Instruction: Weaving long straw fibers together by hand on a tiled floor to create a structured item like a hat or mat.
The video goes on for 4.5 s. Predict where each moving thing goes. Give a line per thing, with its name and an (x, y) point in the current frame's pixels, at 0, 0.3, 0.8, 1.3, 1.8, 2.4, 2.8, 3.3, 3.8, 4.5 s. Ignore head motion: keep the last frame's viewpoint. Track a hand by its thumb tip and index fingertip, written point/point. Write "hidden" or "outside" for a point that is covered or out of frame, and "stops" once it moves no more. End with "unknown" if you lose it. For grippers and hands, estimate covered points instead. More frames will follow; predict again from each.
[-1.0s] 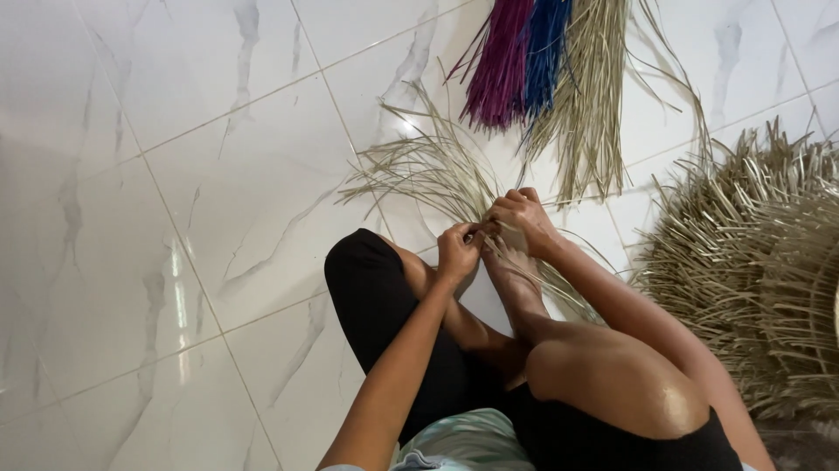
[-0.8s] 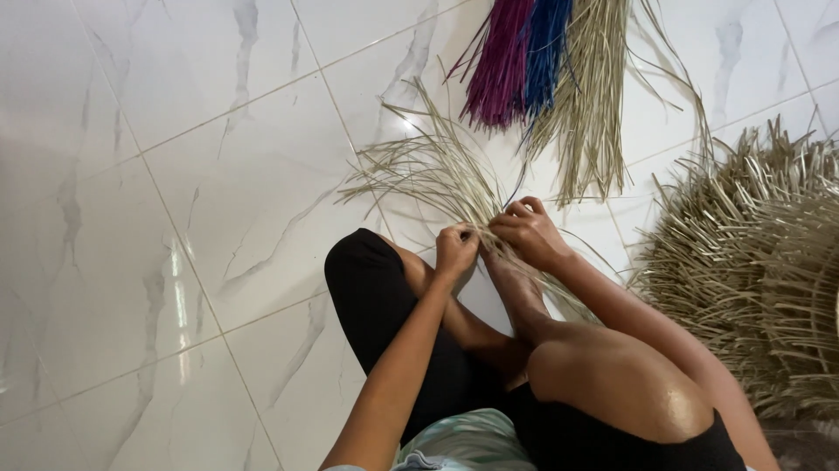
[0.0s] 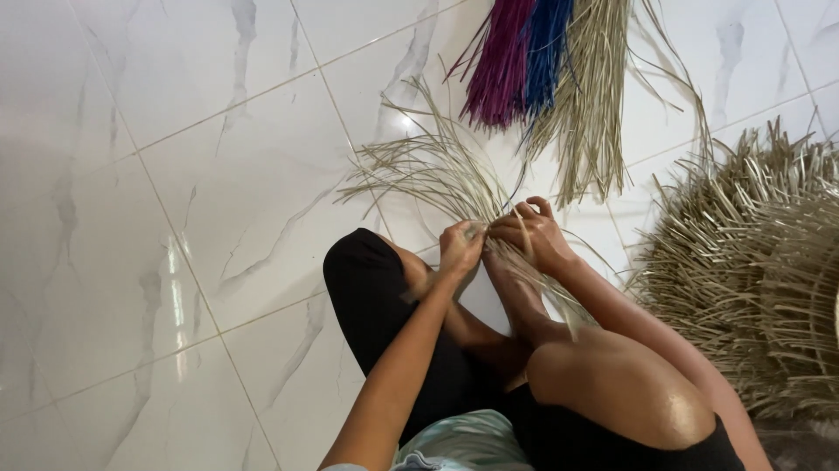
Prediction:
left hand: (486, 228)/(485, 226) (488, 229)/(487, 228) (487, 226)/(484, 228) (488, 226)/(483, 230) (497, 227)/(484, 234) (497, 230)/(475, 245) (494, 223)/(465, 216) (587, 356)/(677, 400) unknown
right hand: (492, 238)/(498, 235) (489, 216)/(495, 214) (492, 229)/(495, 225) (496, 236)/(500, 235) (492, 258)/(513, 248) (648, 290)/(657, 297) (608, 160)/(605, 155) (618, 150)/(617, 149) (559, 139)/(557, 121) (533, 164)/(535, 143)

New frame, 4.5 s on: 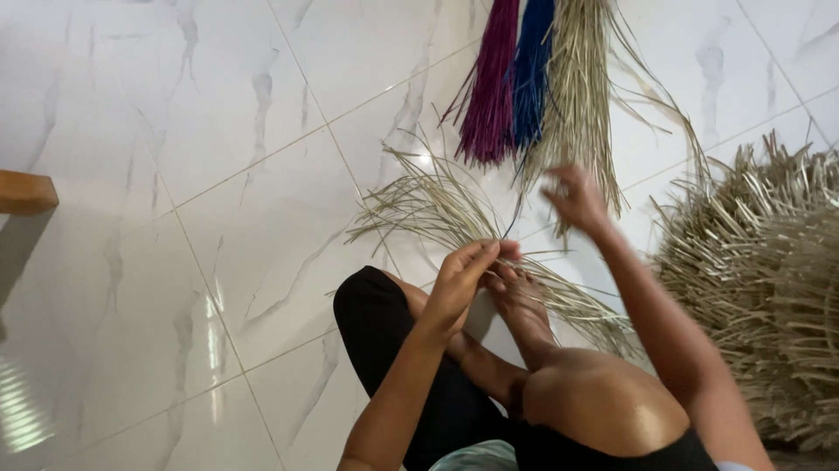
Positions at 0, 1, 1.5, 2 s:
single straw strand: (527, 225) (462, 284) (478, 246) hidden
left hand: (491, 246)/(511, 246) (461, 292)/(461, 296) (432, 280)/(435, 278) (220, 283)/(215, 278)
right hand: (541, 193)/(541, 173) (462, 285)/(474, 282) (536, 215)/(538, 212) (634, 186)/(638, 186)

